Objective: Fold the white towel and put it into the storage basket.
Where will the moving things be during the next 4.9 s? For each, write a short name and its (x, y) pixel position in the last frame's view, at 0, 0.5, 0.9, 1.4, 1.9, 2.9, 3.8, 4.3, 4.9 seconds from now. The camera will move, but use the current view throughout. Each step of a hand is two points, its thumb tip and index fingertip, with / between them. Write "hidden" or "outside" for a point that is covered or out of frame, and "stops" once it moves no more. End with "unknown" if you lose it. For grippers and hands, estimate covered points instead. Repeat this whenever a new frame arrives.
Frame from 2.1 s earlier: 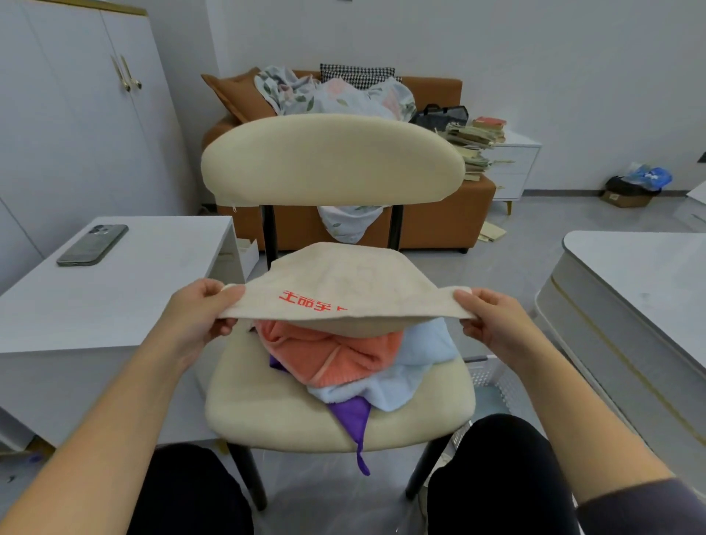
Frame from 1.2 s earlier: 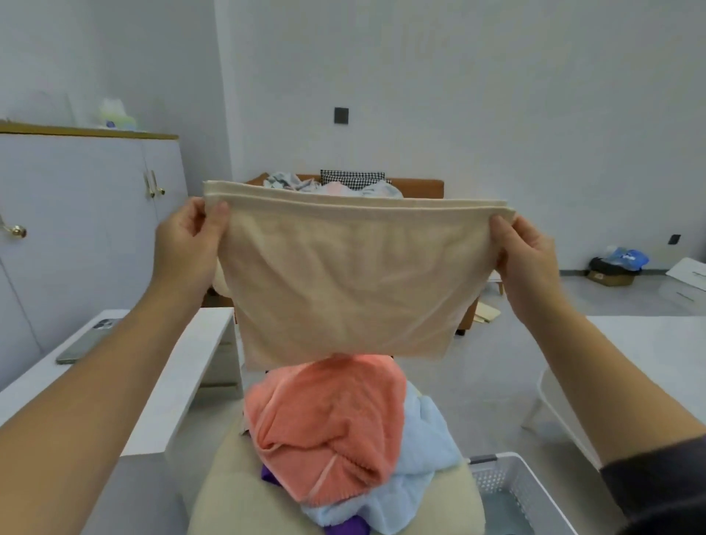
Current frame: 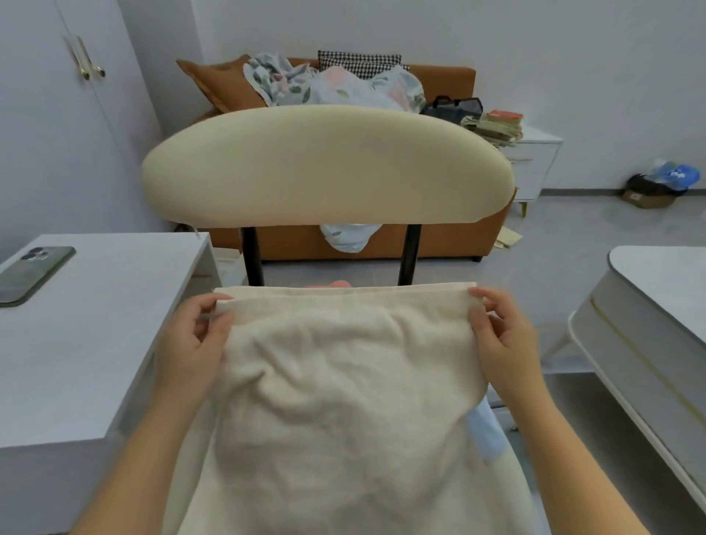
cream white towel: (347, 410) (344, 408) (346, 407) (346, 405) (345, 408) (346, 407) (356, 409) (406, 439) (386, 353)
left hand: (225, 313)/(229, 297) (221, 321)/(228, 314) (225, 310)/(233, 303) (222, 303)/(225, 303) (221, 306)/(224, 302) (220, 301)/(214, 297) (155, 214)/(161, 200) outside outside
right hand: (473, 305)/(468, 287) (472, 308)/(463, 292) (470, 306)/(463, 305) (476, 294)/(471, 294) (469, 303)/(481, 307) (479, 291)/(473, 285) (555, 217)/(556, 212) outside outside

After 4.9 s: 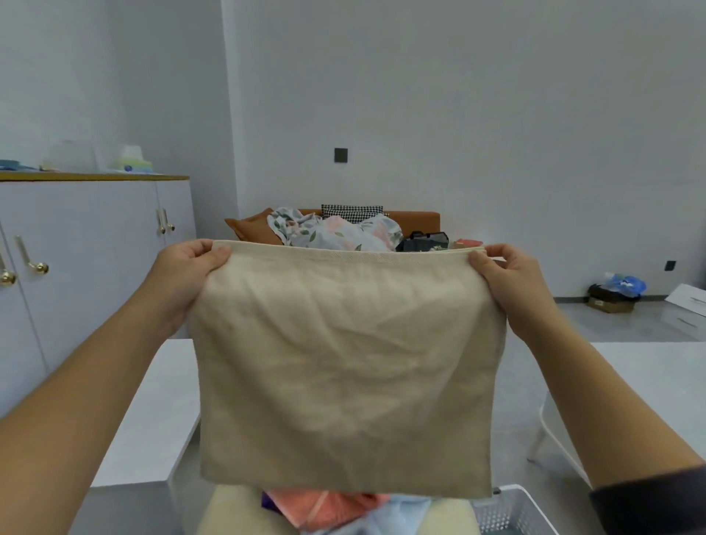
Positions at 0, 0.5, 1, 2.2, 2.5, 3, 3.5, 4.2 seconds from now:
cream white towel: (347, 370) (340, 384) (338, 306) (339, 495) (339, 494) (339, 498) (338, 496) (337, 469)
left hand: (229, 243)/(238, 248) (263, 288)/(264, 292) (241, 213)/(249, 219) (236, 432)/(241, 433) (246, 433)/(249, 435) (252, 439)/(258, 442) (251, 436)/(261, 442) (236, 412)/(241, 408)
right hand: (471, 247)/(472, 252) (429, 292)/(433, 296) (438, 220)/(442, 222) (434, 429)/(424, 437) (425, 426)/(419, 439) (425, 440)/(428, 458) (427, 443)/(428, 457) (445, 413)/(447, 415)

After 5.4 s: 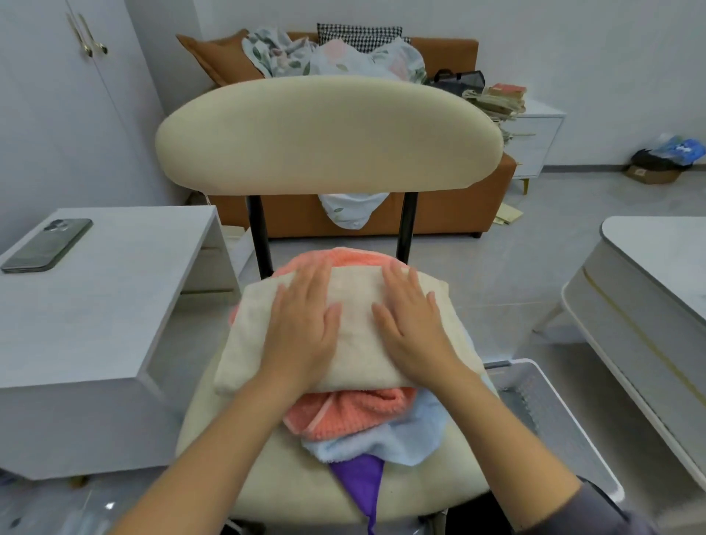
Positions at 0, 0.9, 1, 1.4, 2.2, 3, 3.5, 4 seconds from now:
cream white towel: (353, 329) (348, 338) (348, 337) (337, 339) (355, 328) (362, 333) (371, 331) (373, 323)
left hand: (336, 302)/(326, 259) (301, 328)/(267, 302) (287, 330)/(252, 307) (253, 338)/(239, 346) (351, 347)/(342, 344) (338, 291)/(356, 262) (355, 284)/(341, 276) (375, 259)/(354, 255)
right hand: (378, 302)/(385, 262) (406, 325)/(418, 298) (409, 326)/(420, 298) (390, 330)/(386, 294) (373, 331)/(348, 306) (379, 320)/(368, 321) (383, 369)/(388, 383) (367, 397)/(378, 392)

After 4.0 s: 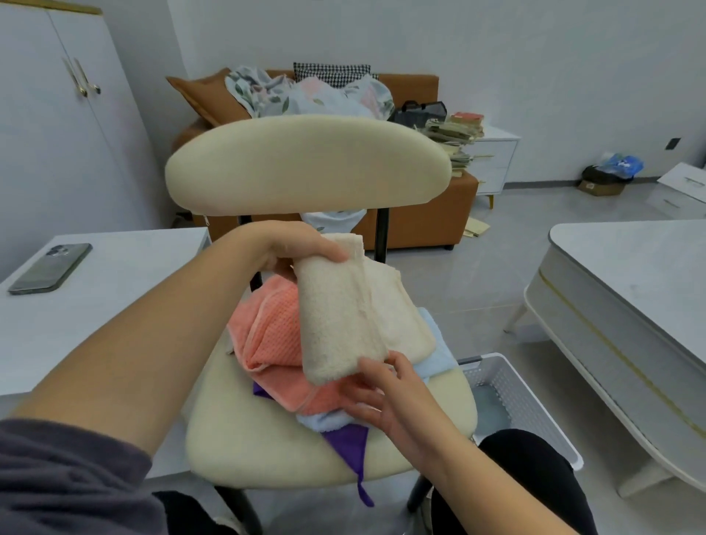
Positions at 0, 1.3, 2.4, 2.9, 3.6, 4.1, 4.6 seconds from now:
cream white towel: (353, 309) (337, 318) (338, 324) (338, 322) (338, 316) (341, 297) (337, 307)
left hand: (352, 258)/(336, 259) (297, 335)/(291, 327) (301, 318)/(300, 308) (296, 323)/(289, 320) (290, 382)/(314, 326) (298, 318)/(309, 293) (295, 293)/(295, 315)
right hand: (350, 362)/(359, 363) (386, 323)/(391, 326) (386, 320)/(388, 333) (395, 325)/(391, 319) (389, 336)/(375, 318) (387, 317)/(375, 301) (379, 285)/(377, 293)

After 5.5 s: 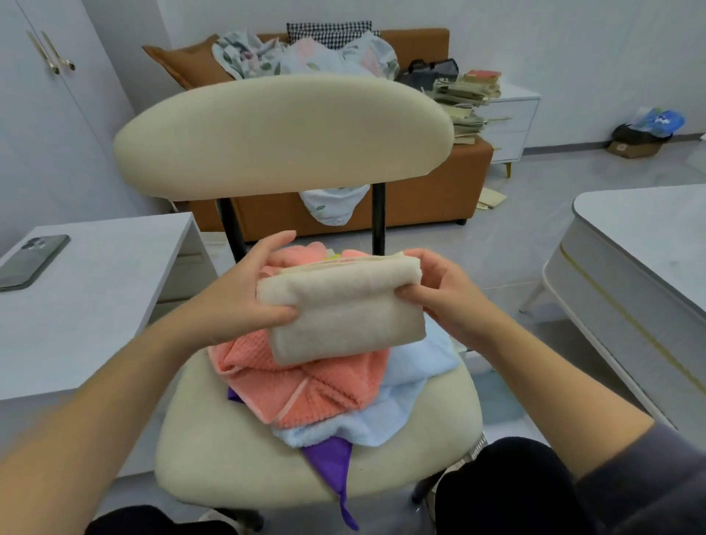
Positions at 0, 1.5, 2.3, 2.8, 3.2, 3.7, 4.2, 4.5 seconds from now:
cream white towel: (344, 309) (614, 358) (530, 434) (530, 426) (524, 433) (519, 436) stops
left hand: (305, 312)/(303, 234) (603, 354)/(584, 355) (503, 427)/(491, 420) (495, 440)/(496, 440) (495, 459)/(499, 452) (481, 426)/(482, 407) (480, 419)/(477, 394) (467, 417)/(471, 395)
right hand: (396, 291)/(388, 269) (609, 368)/(585, 351) (535, 448)/(546, 460) (535, 444)/(537, 431) (528, 448)/(528, 434) (513, 422)/(505, 398) (510, 413)/(494, 385) (498, 412)/(486, 388)

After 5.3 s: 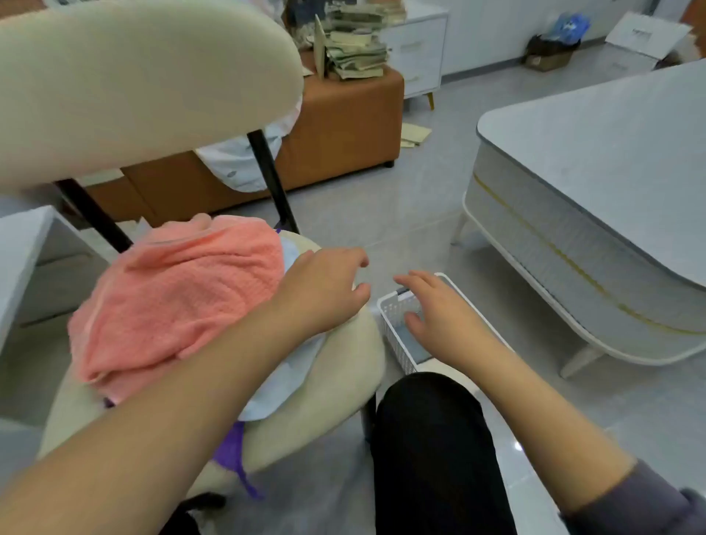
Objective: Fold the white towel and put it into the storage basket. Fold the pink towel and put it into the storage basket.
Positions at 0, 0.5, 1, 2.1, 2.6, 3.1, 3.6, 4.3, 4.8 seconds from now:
pink towel: (176, 296) (176, 296) (209, 322) (212, 318) (201, 319) (201, 321) (203, 326) (138, 261) outside
left hand: (368, 278)/(368, 256) (147, 298)/(156, 273) (127, 281)/(107, 251) (104, 295)/(99, 294) (100, 290)/(99, 287) (99, 297)/(125, 284) (130, 297)/(163, 288) outside unknown
right hand: (407, 312)/(393, 273) (218, 271)/(192, 236) (205, 276)/(192, 225) (228, 255)/(243, 254) (197, 285)/(165, 247) (193, 278)/(171, 246) (182, 276)/(173, 273) outside unknown

